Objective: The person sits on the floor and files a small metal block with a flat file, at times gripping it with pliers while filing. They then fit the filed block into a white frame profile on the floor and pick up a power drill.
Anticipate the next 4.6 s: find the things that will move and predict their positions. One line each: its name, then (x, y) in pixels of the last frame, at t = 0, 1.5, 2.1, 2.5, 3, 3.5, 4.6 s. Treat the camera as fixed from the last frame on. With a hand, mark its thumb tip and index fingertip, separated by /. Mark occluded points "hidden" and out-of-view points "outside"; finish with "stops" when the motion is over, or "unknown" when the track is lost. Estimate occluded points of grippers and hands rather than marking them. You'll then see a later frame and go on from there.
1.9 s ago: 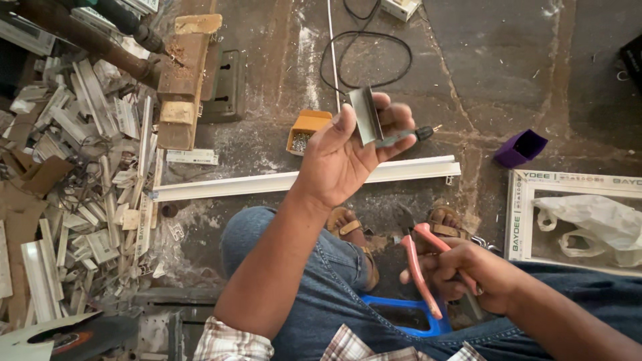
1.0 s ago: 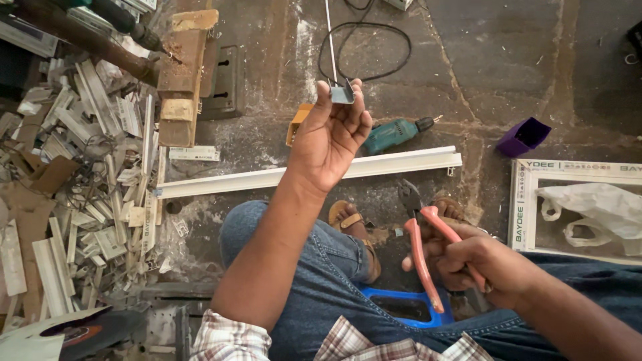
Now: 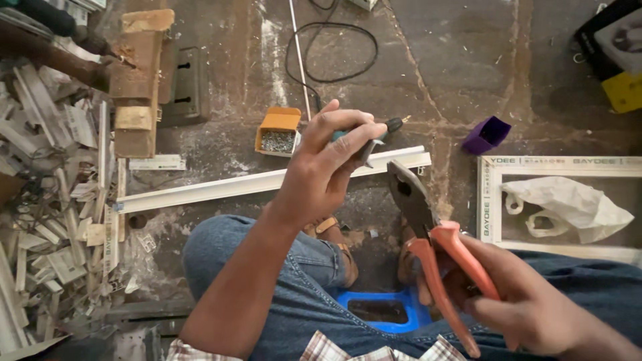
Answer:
small grey metal channel block: (365, 152) (371, 118) (333, 114) (342, 131) (342, 146) (345, 154) (348, 166)
pliers with orange handles: (427, 233) (455, 176) (413, 222) (416, 202) (403, 217) (407, 216) (412, 209)
left hand: (362, 154)/(374, 124) (362, 132)/(381, 112) (337, 133)/(331, 100) (339, 150)/(342, 124) (338, 162)/(332, 129) (339, 161)/(348, 119) (358, 170)/(351, 153)
right hand: (480, 312)/(434, 248) (480, 222)/(444, 187) (451, 293)/(403, 252) (445, 268)/(410, 230) (433, 278)/(405, 248) (426, 258)/(407, 227) (427, 245)/(424, 219)

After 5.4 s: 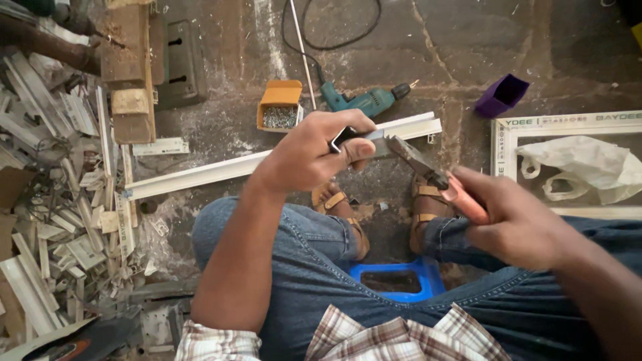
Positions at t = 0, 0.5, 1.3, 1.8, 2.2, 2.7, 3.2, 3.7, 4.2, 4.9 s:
small grey metal channel block: (367, 142) (364, 161) (380, 133) (364, 109) (393, 140) (400, 145) (390, 144) (384, 144) (387, 144) (391, 156)
pliers with orange handles: (441, 183) (432, 195) (433, 171) (442, 190) (432, 216) (440, 210) (441, 200) (455, 175) (438, 192) (442, 234)
left hand: (376, 149)/(376, 139) (372, 162)/(366, 165) (387, 133)/(378, 144) (368, 118)/(369, 93) (381, 148)/(396, 127) (389, 154)/(403, 132) (381, 156)/(396, 125) (381, 149)/(382, 138) (382, 148)/(386, 130) (384, 163)/(398, 140)
right hand: (475, 234)/(442, 198) (471, 243)/(434, 204) (440, 214)/(435, 192) (481, 251)/(420, 212) (472, 278)/(424, 250) (464, 266)/(442, 247) (450, 241)/(425, 217) (457, 190)/(472, 177) (471, 237)/(435, 191) (508, 291)/(427, 279)

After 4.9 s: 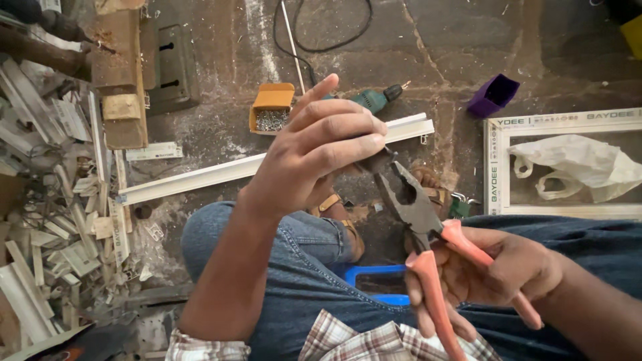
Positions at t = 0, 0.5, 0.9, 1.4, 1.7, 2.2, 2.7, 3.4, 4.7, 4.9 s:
small grey metal channel block: (375, 159) (375, 181) (378, 186) (375, 193) (367, 172) (372, 170) (370, 174) (368, 180) (369, 202) (362, 176)
pliers with orange handles: (429, 237) (446, 259) (441, 270) (440, 271) (441, 275) (431, 273) (432, 280) (435, 280) (440, 276) (428, 227)
left hand: (370, 167)/(381, 144) (373, 180)/(387, 159) (379, 182)/(393, 175) (382, 194)/(394, 186) (380, 214)/(400, 187) (366, 235)/(399, 175) (355, 237)/(399, 187) (371, 217)/(398, 189) (374, 223)/(393, 180) (357, 193)/(370, 156)
right hand: (495, 294)/(416, 283) (508, 323)/(439, 289) (514, 337)/(434, 329) (505, 342)/(429, 315) (523, 344)/(456, 359) (501, 349)/(437, 346) (510, 353)/(436, 350) (508, 351)/(415, 327) (502, 344)/(435, 319) (444, 284)/(419, 256)

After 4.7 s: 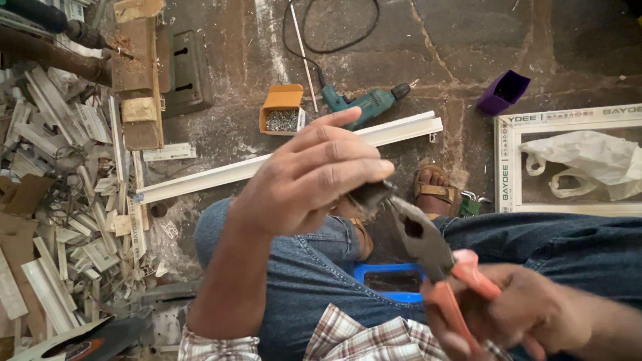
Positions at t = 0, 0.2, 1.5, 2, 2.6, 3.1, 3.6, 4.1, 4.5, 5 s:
small grey metal channel block: (370, 195) (365, 170) (376, 150) (401, 176) (380, 127) (372, 135) (381, 152) (369, 151) (369, 156) (378, 163)
pliers with orange handles: (444, 271) (434, 223) (469, 147) (495, 147) (528, 117) (429, 226) (447, 228) (458, 240) (452, 257) (454, 264)
left hand: (375, 215)/(393, 172) (361, 187)/(373, 151) (383, 134)/(388, 150) (402, 148)/(421, 172) (381, 147)/(385, 111) (372, 149)/(378, 112) (376, 151)/(394, 135) (376, 162)/(396, 152) (390, 175)/(399, 163) (392, 182)/(404, 165)
right hand: (507, 337)/(440, 313) (449, 278)/(425, 251) (483, 164)/(505, 144) (498, 150)/(516, 134) (531, 137)/(508, 113) (494, 293)/(412, 261) (501, 295)/(421, 256) (517, 289)/(441, 273) (519, 302)/(435, 279) (514, 319)/(438, 288)

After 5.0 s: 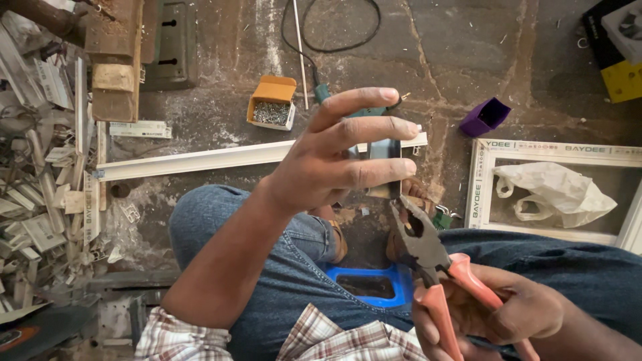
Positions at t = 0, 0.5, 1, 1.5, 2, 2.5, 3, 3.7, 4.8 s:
small grey metal channel block: (384, 165) (385, 178) (392, 189) (387, 162) (376, 128) (373, 121) (394, 150) (381, 166) (388, 153)
pliers with orange handles: (438, 273) (436, 280) (437, 278) (437, 227) (497, 156) (480, 163) (426, 218) (424, 230) (422, 228)
left hand: (394, 186)/(412, 171) (389, 182)/(408, 169) (391, 203)/(408, 176) (396, 165)/(393, 171) (373, 119)/(385, 137) (383, 127)/(378, 109) (376, 152)/(405, 130) (367, 164)/(396, 154) (370, 157)/(393, 143)
right hand: (492, 330)/(420, 296) (480, 346)/(416, 316) (452, 335)/(414, 295) (444, 258)/(438, 236) (509, 230)/(464, 180) (485, 235)/(443, 190) (448, 279)/(414, 247) (445, 287)/(416, 261) (450, 293)/(402, 246)

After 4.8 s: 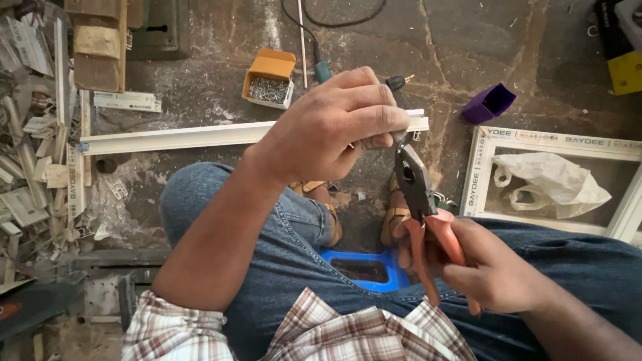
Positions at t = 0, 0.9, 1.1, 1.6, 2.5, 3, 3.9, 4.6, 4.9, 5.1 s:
small grey metal channel block: (398, 134) (406, 133) (402, 135) (394, 129) (398, 130) (406, 156) (392, 113) (389, 143) (381, 152) (378, 156)
pliers with orange handles: (424, 215) (431, 205) (428, 203) (428, 190) (423, 222) (419, 252) (421, 215) (421, 230) (413, 239) (410, 238)
left hand: (378, 138)/(404, 123) (397, 131)/(397, 120) (399, 130)/(401, 127) (391, 105)/(404, 123) (400, 130)/(400, 114) (401, 156)/(407, 140) (390, 100)/(402, 111) (393, 139)/(402, 124) (374, 151)/(384, 144) (373, 153)/(382, 149)
right hand: (450, 280)/(402, 232) (417, 260)/(419, 237) (403, 249)/(416, 238) (426, 242)/(405, 207) (451, 286)/(402, 249) (438, 322)/(406, 298) (438, 284)/(387, 242) (457, 297)/(402, 258) (455, 303)/(388, 260) (450, 300)/(395, 255)

